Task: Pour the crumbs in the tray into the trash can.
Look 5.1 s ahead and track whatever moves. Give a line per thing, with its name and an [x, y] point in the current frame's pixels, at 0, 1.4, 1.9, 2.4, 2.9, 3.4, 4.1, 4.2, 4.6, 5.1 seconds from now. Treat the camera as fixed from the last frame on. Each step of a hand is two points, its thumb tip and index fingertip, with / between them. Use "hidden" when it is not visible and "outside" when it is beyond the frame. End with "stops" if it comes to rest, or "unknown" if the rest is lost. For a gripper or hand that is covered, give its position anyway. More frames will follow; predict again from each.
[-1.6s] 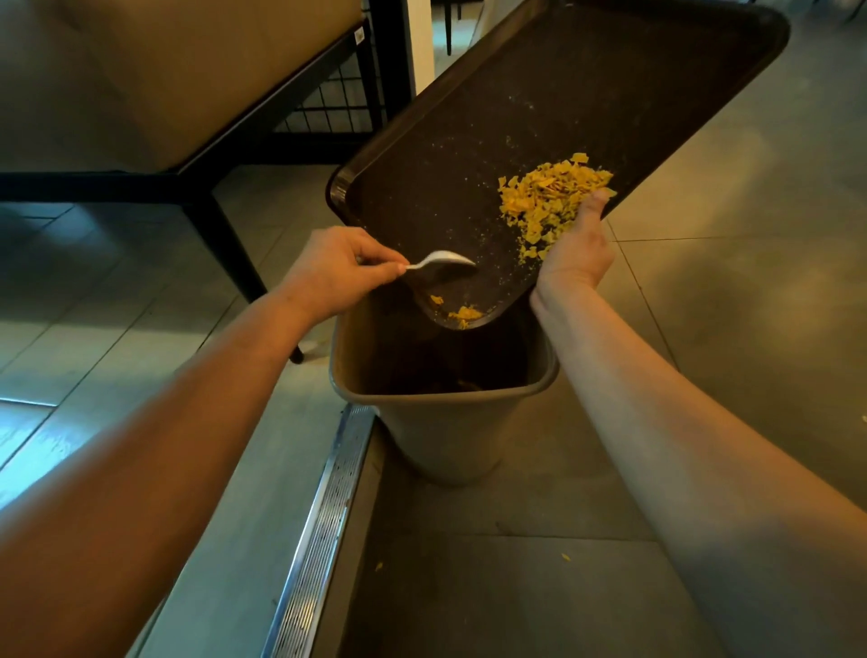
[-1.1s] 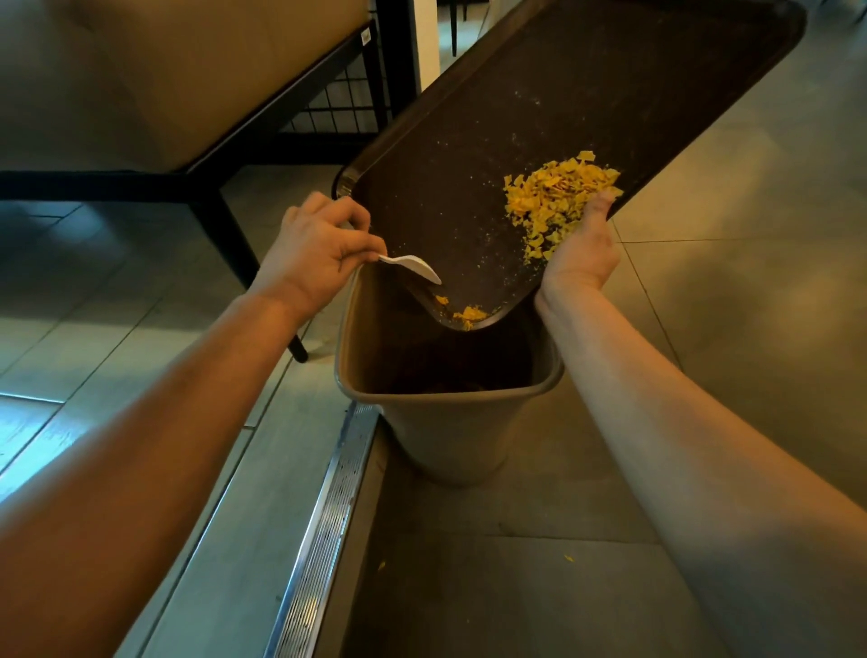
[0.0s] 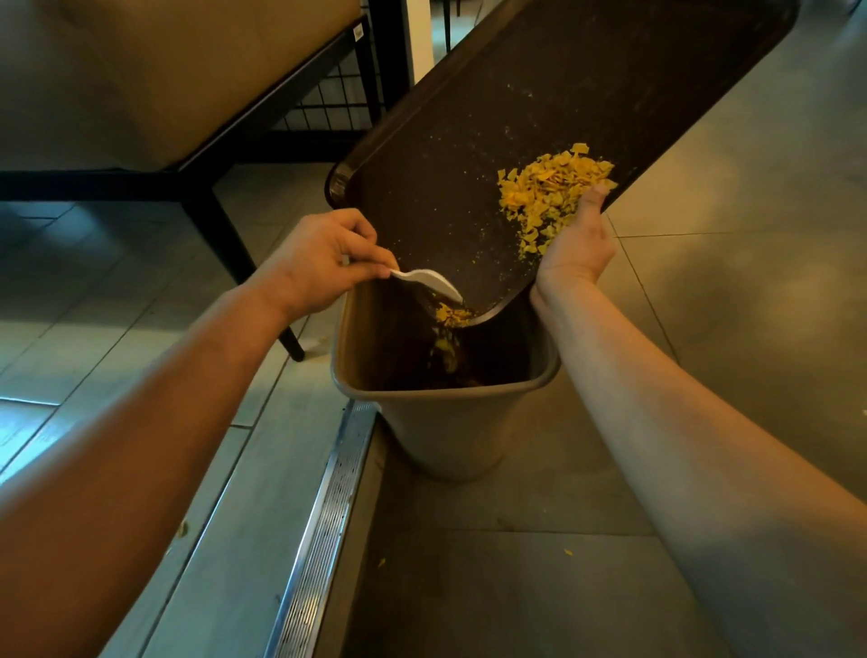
white plastic spoon: [425, 278] [444, 247] [438, 287] [428, 278] [431, 293] [445, 295] [433, 299] [430, 298] [424, 314] [436, 294]
left hand: [381, 262]/[397, 252] [412, 246]/[419, 235] [403, 276]/[420, 269] [390, 260]/[407, 256] [398, 278]/[413, 277] [405, 285]/[419, 279] [397, 285]/[413, 282] [394, 285]/[413, 278] [387, 302]/[406, 289] [395, 288]/[412, 273]

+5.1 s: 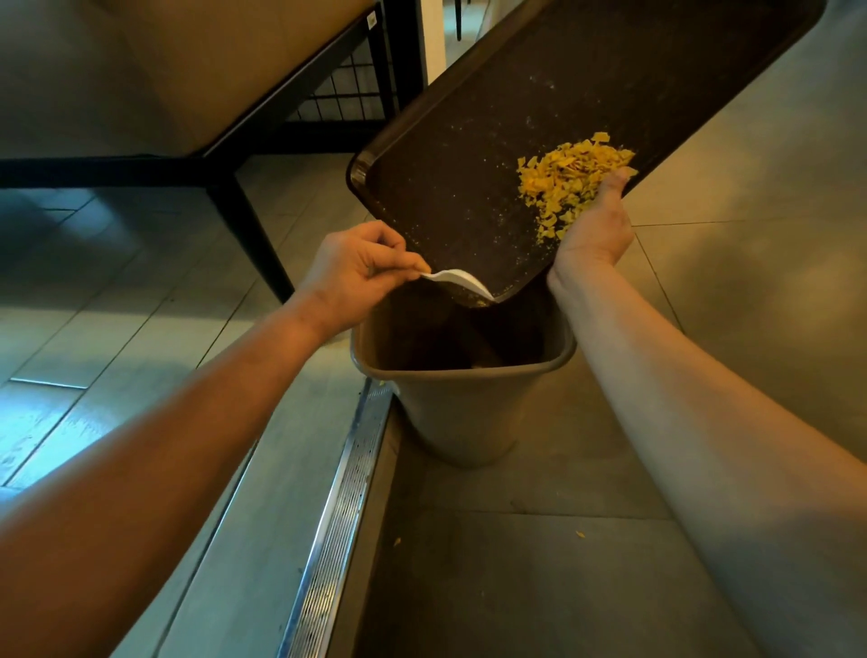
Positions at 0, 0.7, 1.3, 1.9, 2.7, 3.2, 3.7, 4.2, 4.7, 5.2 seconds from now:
dark brown serving tray: [574, 113] [554, 118] [560, 123] [563, 123] [566, 123] [568, 123] [571, 120] stops
white plastic spoon: [454, 277] [492, 163] [514, 208] [501, 255] [489, 254] [474, 272] [450, 271] [452, 282] [434, 265] [474, 270]
pile of yellow crumbs: [568, 180] [561, 183] [542, 216] [553, 207] [552, 202] [552, 204] [554, 200] [565, 189] [569, 182] [568, 182]
left hand: [413, 270]/[430, 255] [466, 194]/[480, 166] [479, 225]/[497, 206] [463, 265]/[477, 250] [452, 274]/[462, 265] [438, 282]/[452, 273] [407, 260]/[428, 252] [416, 270]/[431, 270] [405, 252]/[419, 251] [433, 266]/[457, 258]
right hand: [607, 164]/[575, 175] [606, 171]/[567, 186] [605, 172]/[566, 191] [601, 170]/[570, 184] stops

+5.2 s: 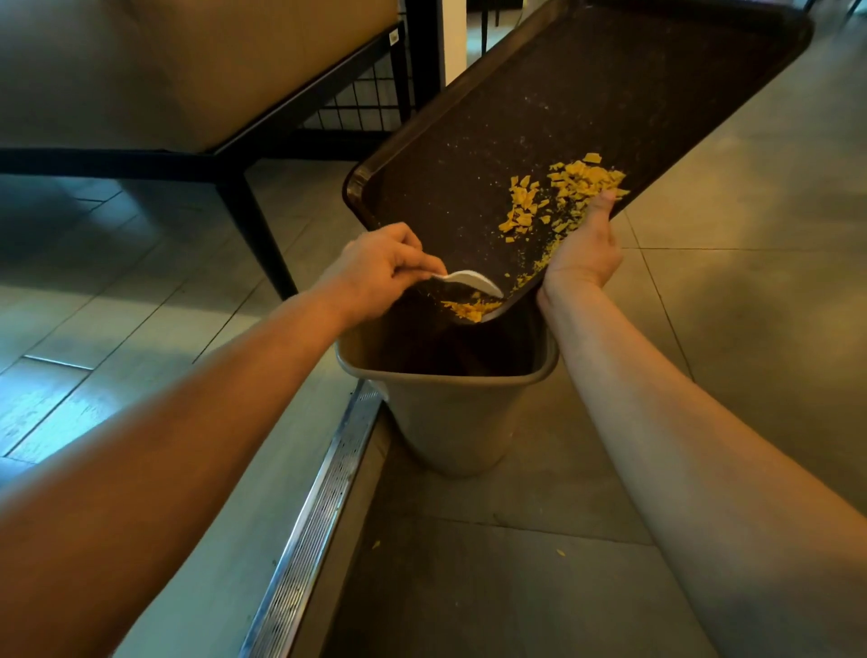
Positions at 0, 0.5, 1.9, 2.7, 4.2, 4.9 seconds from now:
white plastic spoon: [465, 278] [468, 277] [438, 285] [441, 274] [454, 268] [463, 218]
left hand: [425, 272]/[449, 265] [429, 270]/[450, 262] [399, 266]/[421, 264] [410, 263]/[426, 260] [412, 262]/[433, 255] [421, 220]/[444, 203]

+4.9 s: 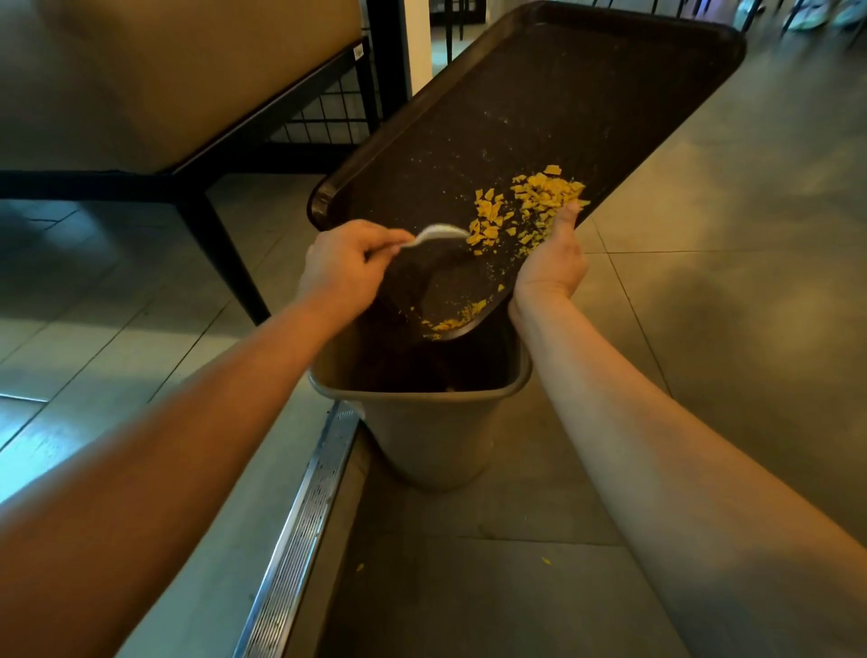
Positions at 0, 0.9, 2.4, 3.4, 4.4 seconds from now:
white plastic spoon: [432, 232] [473, 220] [455, 237] [435, 301] [419, 269]
pile of yellow crumbs: [526, 209] [531, 214] [532, 212] [538, 205] [544, 198]
left hand: [390, 236]/[413, 218] [433, 232]/[457, 215] [413, 256]/[439, 243] [381, 291]/[410, 288] [369, 268]/[395, 258]

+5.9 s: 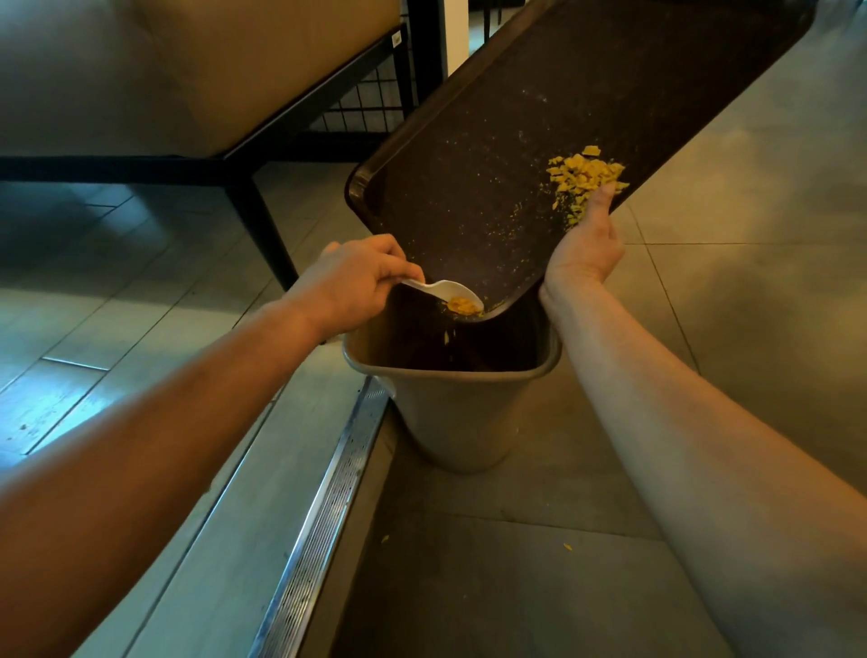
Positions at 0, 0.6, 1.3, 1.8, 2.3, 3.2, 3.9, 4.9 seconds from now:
dark brown serving tray: [572, 125] [572, 122] [574, 124] [574, 128] [573, 128] [569, 128] [557, 130] [549, 132]
white plastic spoon: [446, 289] [440, 287] [437, 290] [431, 304] [438, 279] [444, 290] [558, 162] [505, 167]
pile of yellow crumbs: [581, 180] [582, 180] [582, 180] [584, 181] [583, 181] [583, 180] [584, 184] [516, 263]
left hand: [402, 272]/[427, 273] [399, 262]/[426, 268] [390, 276]/[415, 276] [372, 299]/[405, 295] [390, 263]/[417, 262] [392, 277]/[422, 280] [514, 192]/[539, 172] [472, 193]/[493, 173]

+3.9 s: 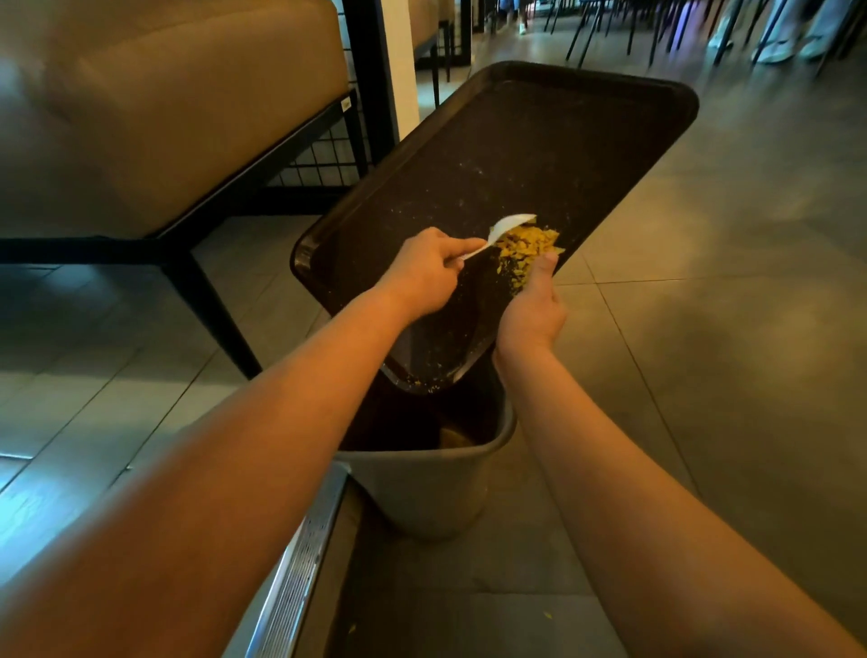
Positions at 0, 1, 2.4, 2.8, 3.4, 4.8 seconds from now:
white plastic spoon: [500, 228] [450, 233] [461, 252] [457, 279] [446, 319] [454, 324]
pile of yellow crumbs: [526, 248] [467, 327] [462, 333] [458, 335] [446, 350] [439, 355]
left hand: [460, 258]/[483, 237] [420, 259]/[439, 238] [422, 267]/[438, 253] [418, 283]/[436, 268] [401, 310]/[427, 301] [398, 331]/[425, 320]

